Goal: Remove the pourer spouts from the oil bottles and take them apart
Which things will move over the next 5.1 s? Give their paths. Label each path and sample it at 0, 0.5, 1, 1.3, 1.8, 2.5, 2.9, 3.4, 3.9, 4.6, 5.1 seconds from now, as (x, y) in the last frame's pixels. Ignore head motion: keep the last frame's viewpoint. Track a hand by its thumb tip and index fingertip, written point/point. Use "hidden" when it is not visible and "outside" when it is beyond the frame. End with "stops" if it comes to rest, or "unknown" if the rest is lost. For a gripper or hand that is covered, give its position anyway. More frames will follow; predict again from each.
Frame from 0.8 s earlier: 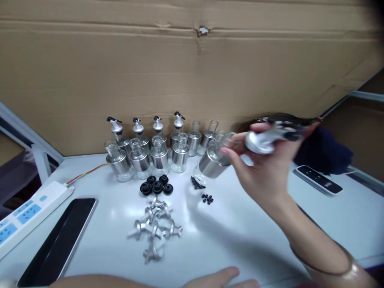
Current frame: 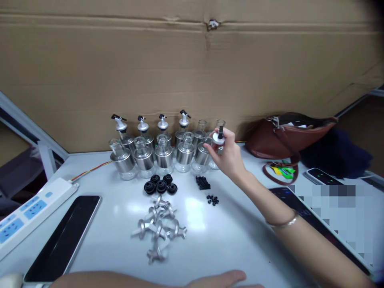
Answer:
silver pourer spout body: (219, 138) (200, 194) (220, 237) (213, 229) (210, 227) (206, 227) (206, 242) (208, 241) (224, 260) (229, 256) (230, 260)
black spout lever: (221, 131) (208, 186) (215, 222) (213, 212) (213, 213) (209, 223) (209, 225) (210, 222) (214, 183) (212, 179) (209, 181)
small black spout cap: hidden hidden hidden hidden hidden hidden hidden hidden (217, 236) (226, 233) (229, 237)
right hand: (206, 146)/(214, 130) (201, 205)/(195, 188) (230, 252)/(202, 233) (209, 230)/(197, 216) (206, 225)/(206, 210) (212, 235)/(200, 213) (206, 242)/(208, 223) (208, 232)/(210, 225) (216, 177)/(219, 187) (219, 184)/(216, 185) (216, 183)/(209, 182)

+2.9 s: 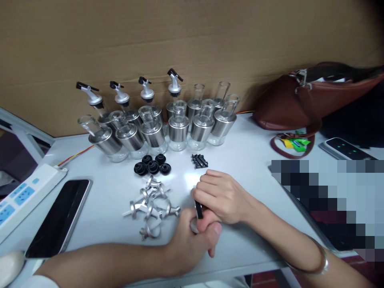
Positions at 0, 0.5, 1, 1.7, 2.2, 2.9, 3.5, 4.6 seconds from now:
silver pourer spout body: (197, 223) (200, 222) (216, 240) (221, 235) (222, 239) (207, 217) (213, 212) (217, 218)
black spout lever: (199, 210) (200, 208) (208, 163) (209, 157) (206, 159) stops
small black spout cap: hidden hidden (210, 216) (220, 213) (223, 217) (202, 197) hidden (211, 198)
left hand: (226, 222)/(209, 236) (220, 220)/(211, 243) (240, 260)/(221, 245) (244, 263)/(219, 249) (246, 266)/(216, 249) (237, 235)/(214, 222) (233, 217)/(222, 231) (234, 226)/(211, 238)
right hand: (193, 231)/(200, 205) (196, 220)/(203, 206) (211, 156)/(214, 167) (217, 161)/(213, 163) (213, 160)/(205, 159) (199, 193)/(196, 201) (199, 192)/(221, 195) (196, 192)/(225, 203)

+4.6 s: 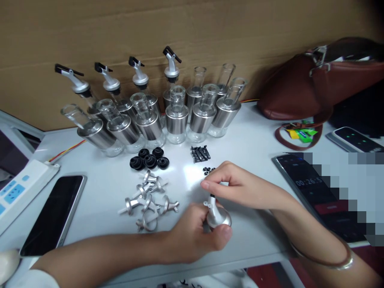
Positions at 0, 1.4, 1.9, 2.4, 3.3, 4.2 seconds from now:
silver pourer spout body: (218, 216) (219, 216) (219, 216) (220, 216) (218, 222) (212, 186)
small black spout cap: (212, 195) (217, 169) (215, 171) (214, 170) hidden hidden
left hand: (237, 226)/(211, 235) (237, 230)/(218, 229) (239, 228)/(219, 230) (240, 228)/(220, 230) (243, 243)/(215, 236) (216, 187)/(189, 196)
right hand: (196, 189)/(227, 200) (223, 170)/(215, 171) (217, 175)/(207, 170) (214, 176)/(204, 171) (207, 207)/(211, 198) (221, 193)/(208, 196)

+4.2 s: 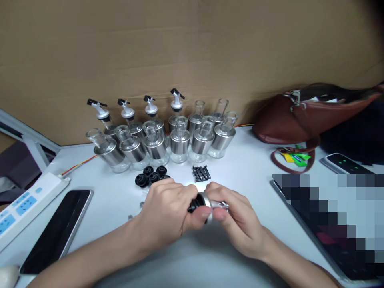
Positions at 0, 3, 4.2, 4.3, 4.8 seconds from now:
silver pourer spout body: (210, 206) hidden (220, 166) (221, 166) (216, 169)
black ribbed stopper: (196, 205) (159, 174) (140, 181) (139, 180) (139, 177)
left hand: (212, 206)/(191, 214) (154, 176)/(141, 186) (134, 180)/(138, 180) (133, 179)/(136, 178) (134, 183)/(138, 177)

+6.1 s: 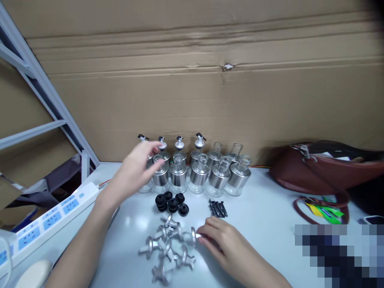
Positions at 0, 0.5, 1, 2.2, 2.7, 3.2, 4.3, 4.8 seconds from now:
glass oil bottle with steel sleeve: (147, 159) (147, 159) (142, 154) (221, 228) (228, 238) (218, 240) (223, 225) (169, 174)
silver pourer spout with black lever: (144, 139) (144, 141) (139, 133) (212, 183) (202, 174) (202, 167) (198, 172) (130, 150)
left hand: (161, 158)/(162, 147) (147, 146)/(144, 141) (146, 141)/(141, 136) (260, 205)/(225, 194) (217, 181)/(205, 186) (220, 166)/(218, 179) (230, 196)/(214, 173) unknown
right hand: (201, 234)/(195, 240) (200, 240)/(198, 250) (203, 241)/(196, 231) (207, 235)/(209, 208) (257, 255)/(213, 255) (228, 276)/(199, 253) (207, 243)/(206, 205) (261, 222)/(241, 194)

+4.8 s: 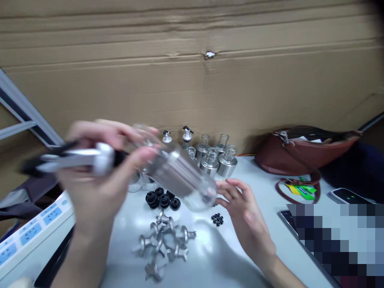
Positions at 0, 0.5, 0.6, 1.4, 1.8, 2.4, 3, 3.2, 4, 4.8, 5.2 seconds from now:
glass oil bottle with steel sleeve: (152, 170) (102, 132) (114, 141) (131, 159) (133, 158) (137, 158) stops
silver pourer spout with black lever: (106, 150) (45, 136) (69, 136) (108, 142) (112, 140) (97, 133) (219, 226) (219, 226) (225, 221) (219, 218) (219, 221)
right hand: (245, 209)/(227, 183) (242, 201)/(229, 189) (236, 199)/(225, 190) (218, 198)/(212, 197) (217, 198)/(209, 200) (221, 194)/(213, 198) (239, 226)/(212, 212) (238, 226)/(212, 205) (237, 218)/(210, 205) (227, 207)/(204, 204) (226, 219)/(206, 205)

